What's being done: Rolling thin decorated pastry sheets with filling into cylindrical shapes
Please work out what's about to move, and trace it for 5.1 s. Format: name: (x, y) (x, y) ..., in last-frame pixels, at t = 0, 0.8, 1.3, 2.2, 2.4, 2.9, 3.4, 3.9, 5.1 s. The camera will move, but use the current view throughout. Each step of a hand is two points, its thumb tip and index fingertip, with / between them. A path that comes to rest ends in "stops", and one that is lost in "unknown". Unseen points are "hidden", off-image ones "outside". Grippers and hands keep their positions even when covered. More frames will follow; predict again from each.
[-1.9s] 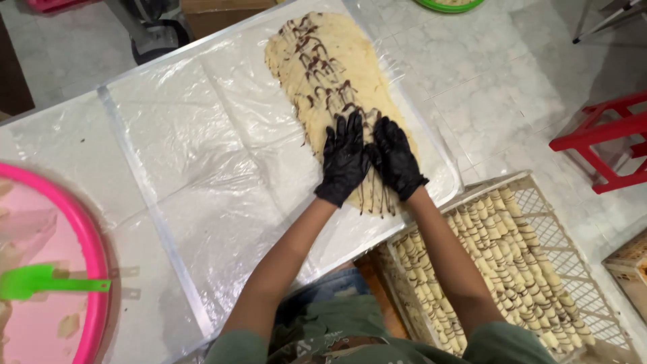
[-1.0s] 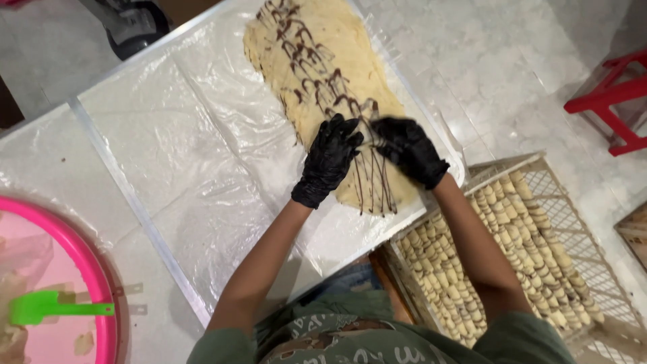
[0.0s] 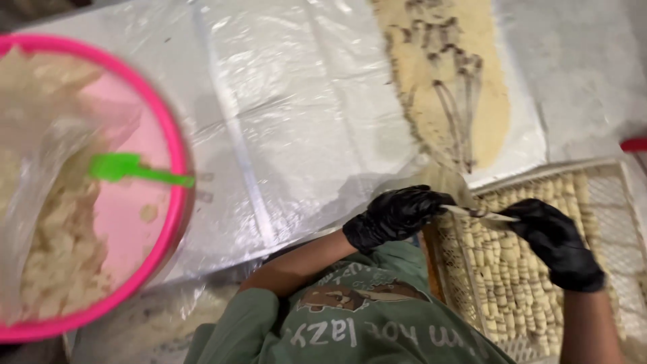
chocolate-striped pastry sheet: (460, 200) (277, 241) (237, 186) (258, 202) stops
left hand: (428, 210)/(446, 200) (237, 249)/(241, 226) (234, 243)/(230, 225) (459, 86)/(457, 52) (459, 92)/(458, 68) (443, 82)/(436, 68) (441, 80)/(440, 61) (432, 83)/(433, 67) (441, 88)/(453, 73)
right hand: (521, 234)/(505, 218) (310, 205)/(299, 191) (274, 204)/(280, 204) (471, 79)/(487, 49) (469, 86)/(478, 62) (469, 72)/(480, 56) (473, 67)/(481, 56) (470, 69)/(475, 58) (476, 85)/(480, 73)

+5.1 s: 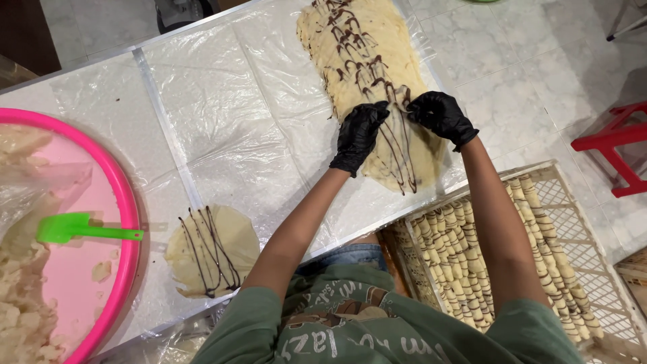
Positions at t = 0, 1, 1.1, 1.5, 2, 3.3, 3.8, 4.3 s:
green plastic spatula: (83, 230) (83, 230) (83, 230) (83, 230) (83, 230) (83, 244) (72, 272) (72, 272)
chocolate-striped pastry sheet: (400, 149) (405, 201) (407, 208) (389, 247) (229, 263) (190, 249) (199, 241) (206, 246)
left hand: (378, 119)/(386, 106) (387, 231)/(400, 223) (389, 245)/(402, 233) (356, 226)/(363, 211) (181, 282)/(190, 251) (138, 269)/(125, 262) (201, 295)/(188, 273) (168, 243)/(178, 229)
right hand: (406, 114)/(408, 104) (434, 233)/(432, 217) (441, 242)/(441, 230) (463, 254)/(444, 216) (269, 236)/(267, 227) (254, 275)/(242, 266) (233, 264)/(229, 259) (197, 226)/(185, 210)

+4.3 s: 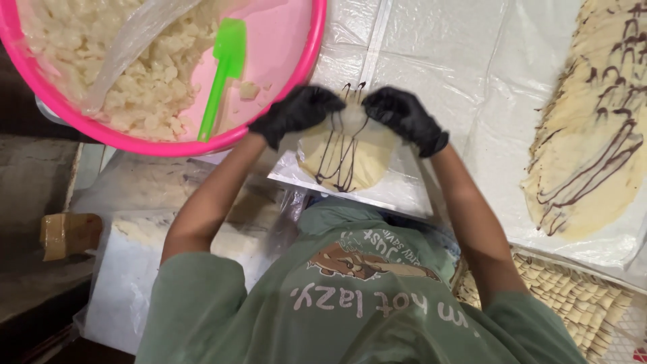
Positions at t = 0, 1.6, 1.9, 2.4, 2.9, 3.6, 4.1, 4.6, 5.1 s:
chocolate-striped pastry sheet: (349, 136) (349, 122) stops
chocolate-striped pastry sheet: (591, 165) (591, 165) (591, 165) (591, 165) (591, 165) (578, 174) (548, 199) (565, 240) (469, 196)
left hand: (327, 110)/(342, 104) (332, 170)/(338, 149) (447, 142)/(462, 128) (625, 147)/(646, 108) (614, 144)/(627, 111) (610, 131)/(631, 139) (524, 203)/(540, 202) (551, 216)/(559, 220) (450, 166)/(462, 168)
right hand: (373, 116)/(369, 93) (396, 192)/(393, 187) (509, 181)/(512, 165) (635, 141)/outside (636, 137)/outside (637, 158)/outside (566, 236)/(573, 224) (603, 277)/(613, 268) (541, 222)/(529, 220)

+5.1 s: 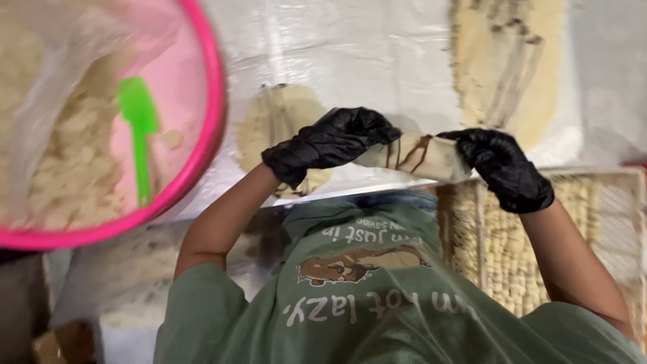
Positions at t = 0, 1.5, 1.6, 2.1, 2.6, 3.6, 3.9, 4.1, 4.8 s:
chocolate-striped pastry sheet: (416, 157) (281, 126) stops
chocolate-striped pastry sheet: (513, 84) (513, 84) (513, 84) (513, 84) (523, 85) (511, 96) (507, 98) (511, 103) (498, 190)
left hand: (380, 138)/(392, 136) (451, 69)/(462, 45) (495, 63)/(503, 28) (529, 61)/(525, 26) (521, 44)/(529, 10) (504, 57)/(511, 33) (490, 74)/(509, 47) (492, 75)/(508, 53) (458, 188)/(480, 187)
right hand: (475, 157)/(468, 158) (514, 60)/(527, 32) (529, 51)/(542, 23) (530, 39)/(538, 15) (534, 49)/(538, 37) (540, 73)/(552, 59) (541, 90)/(553, 71) (549, 98)/(553, 73) (551, 216)/(552, 200)

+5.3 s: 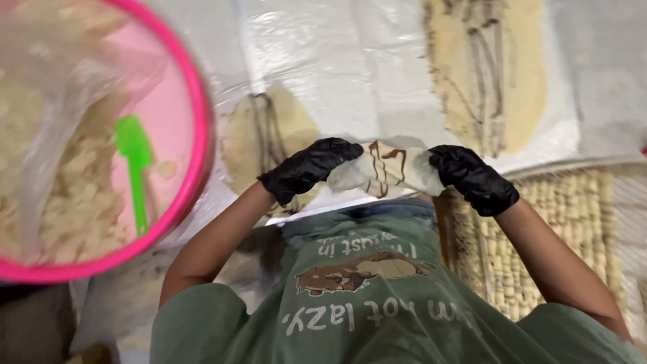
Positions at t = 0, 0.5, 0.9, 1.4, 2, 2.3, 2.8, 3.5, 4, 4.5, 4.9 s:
chocolate-striped pastry sheet: (387, 169) (285, 55) (264, 123) stops
chocolate-striped pastry sheet: (488, 76) (488, 76) (488, 76) (488, 76) (488, 76) (488, 76) (488, 76) (490, 84) (493, 104) (478, 149) (495, 182)
left hand: (338, 163)/(357, 147) (222, 70)/(228, 56) (245, 173)/(249, 154) (352, 86)/(355, 77) (473, 43)/(469, 14) (476, 35)/(472, 10) (481, 32)/(472, 10) (482, 37)/(478, 26) (459, 94)/(477, 85) (452, 184)/(464, 176) (466, 161)/(475, 162)
right hand: (465, 168)/(439, 158) (324, 42)/(310, 24) (330, 150)/(321, 143) (463, 77)/(466, 46) (483, 33)/(481, 8) (479, 25)/(480, 1) (487, 29)/(487, 15) (501, 41)/(499, 27) (509, 90)/(504, 74) (507, 181)/(505, 168) (543, 188)/(542, 174)

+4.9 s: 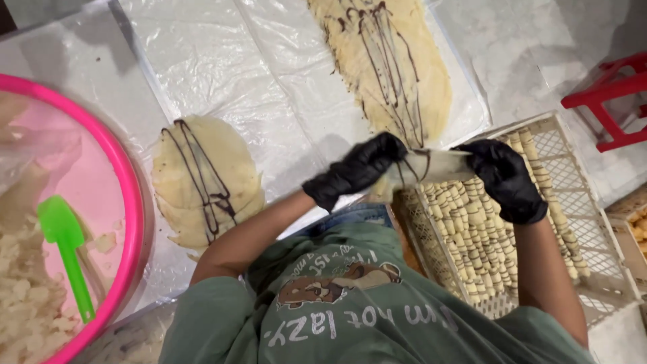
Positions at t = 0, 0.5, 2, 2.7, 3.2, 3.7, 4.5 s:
chocolate-striped pastry sheet: (429, 167) (307, 192) (193, 149) stops
chocolate-striped pastry sheet: (392, 61) (392, 61) (392, 61) (392, 61) (392, 61) (393, 64) (390, 77)
left hand: (396, 154)/(405, 153) (250, 185)/(262, 176) (181, 198)/(179, 181) (372, 32)/(357, 7) (377, 27)/(367, 6) (377, 27)/outside (355, 48)/(358, 36)
right hand: (473, 161)/(469, 148) (353, 181)/(338, 172) (264, 183)/(249, 175) (393, 34)/(397, 3) (384, 26)/(383, 5) (378, 23)/(375, 14) (401, 48)/(398, 32)

